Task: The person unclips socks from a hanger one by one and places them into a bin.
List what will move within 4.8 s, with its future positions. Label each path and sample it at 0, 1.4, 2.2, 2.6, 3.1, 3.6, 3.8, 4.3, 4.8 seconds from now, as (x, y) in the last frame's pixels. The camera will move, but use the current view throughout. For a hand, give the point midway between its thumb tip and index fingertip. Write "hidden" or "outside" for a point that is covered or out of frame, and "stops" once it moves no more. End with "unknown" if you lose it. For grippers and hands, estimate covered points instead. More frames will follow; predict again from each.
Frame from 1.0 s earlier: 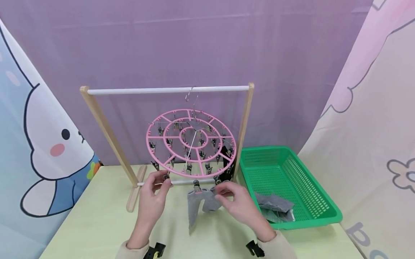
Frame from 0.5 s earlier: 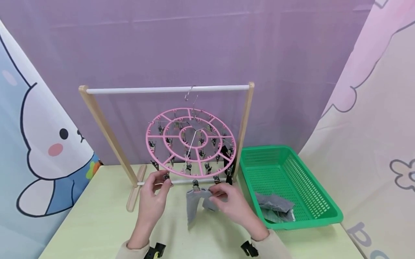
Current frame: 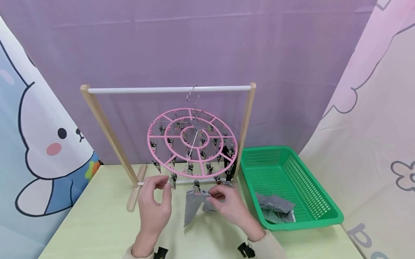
gray sock: (193, 205) (192, 213) (196, 218) (205, 216) (220, 206) (239, 194) (247, 192) (267, 180) (284, 174)
left hand: (168, 182) (196, 189) (193, 189) (191, 187) (186, 184) (181, 181) (177, 181) (169, 179) (164, 178)
right hand: (205, 198) (203, 202) (203, 207) (213, 205) (230, 196) (250, 184) (259, 179) (282, 169) (299, 163)

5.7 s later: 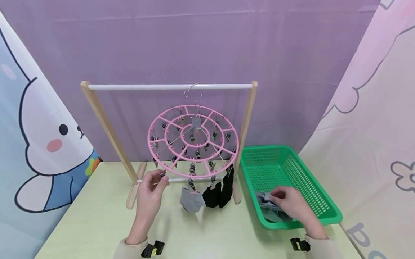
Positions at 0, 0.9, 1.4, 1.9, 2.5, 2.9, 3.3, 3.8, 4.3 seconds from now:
gray sock: (192, 200) (192, 200) (192, 200) (185, 201) (185, 202) (185, 203) (186, 205) stops
left hand: (164, 175) (164, 173) (164, 174) (165, 174) (163, 172) (170, 182) (184, 182) (188, 187) (188, 189)
right hand: (268, 197) (219, 197) (202, 200) (195, 200) stops

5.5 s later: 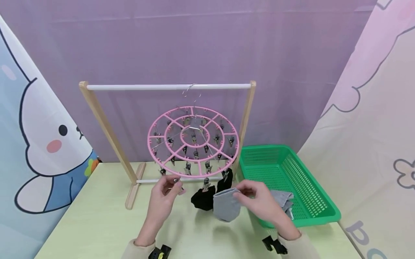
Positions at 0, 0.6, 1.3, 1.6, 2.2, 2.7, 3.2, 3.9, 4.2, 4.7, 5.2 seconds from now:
gray sock: (226, 205) (245, 193) (281, 167) (291, 167) (270, 193) (265, 189) (276, 194) stops
left hand: (180, 181) (173, 180) stops
right hand: (232, 195) (256, 182) (294, 160) (304, 160) (271, 197) (260, 195) (235, 191) (208, 193) (206, 191) (203, 193) (198, 204)

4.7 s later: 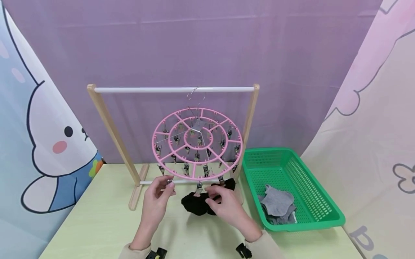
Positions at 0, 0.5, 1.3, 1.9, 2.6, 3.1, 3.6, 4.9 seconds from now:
black sock: (195, 204) (192, 204) (193, 209) (200, 217) (195, 219) (199, 222) (211, 220) (254, 192)
left hand: (172, 181) (173, 181) (173, 184) (196, 188) (197, 193) (196, 192) (190, 188) (173, 180)
right hand: (204, 196) (199, 207) (199, 212) (199, 215) (196, 211) (196, 216) (210, 217) (260, 188)

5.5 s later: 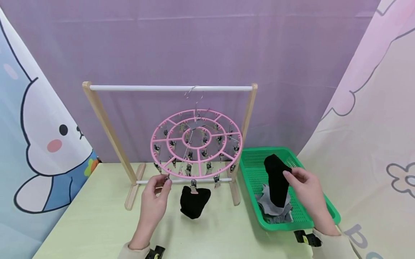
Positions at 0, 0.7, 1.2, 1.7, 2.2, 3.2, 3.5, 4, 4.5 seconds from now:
black sock: (278, 179) (271, 190) (266, 198) (273, 201) stops
left hand: (168, 179) (167, 180) (168, 181) (168, 180) (168, 180) (169, 180) (169, 179) (173, 184) (191, 185)
right hand: (284, 172) (275, 192) (267, 207) (242, 197) (221, 198) (202, 198) stops

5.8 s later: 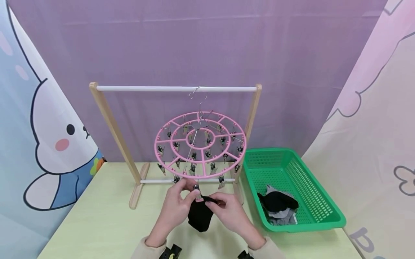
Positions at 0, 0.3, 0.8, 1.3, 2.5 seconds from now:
black sock: (200, 214) (207, 216) (229, 211) (257, 200) (287, 188)
left hand: (197, 190) (195, 187) (193, 185) stops
right hand: (204, 203) (208, 208) (232, 201) (262, 187) (286, 182)

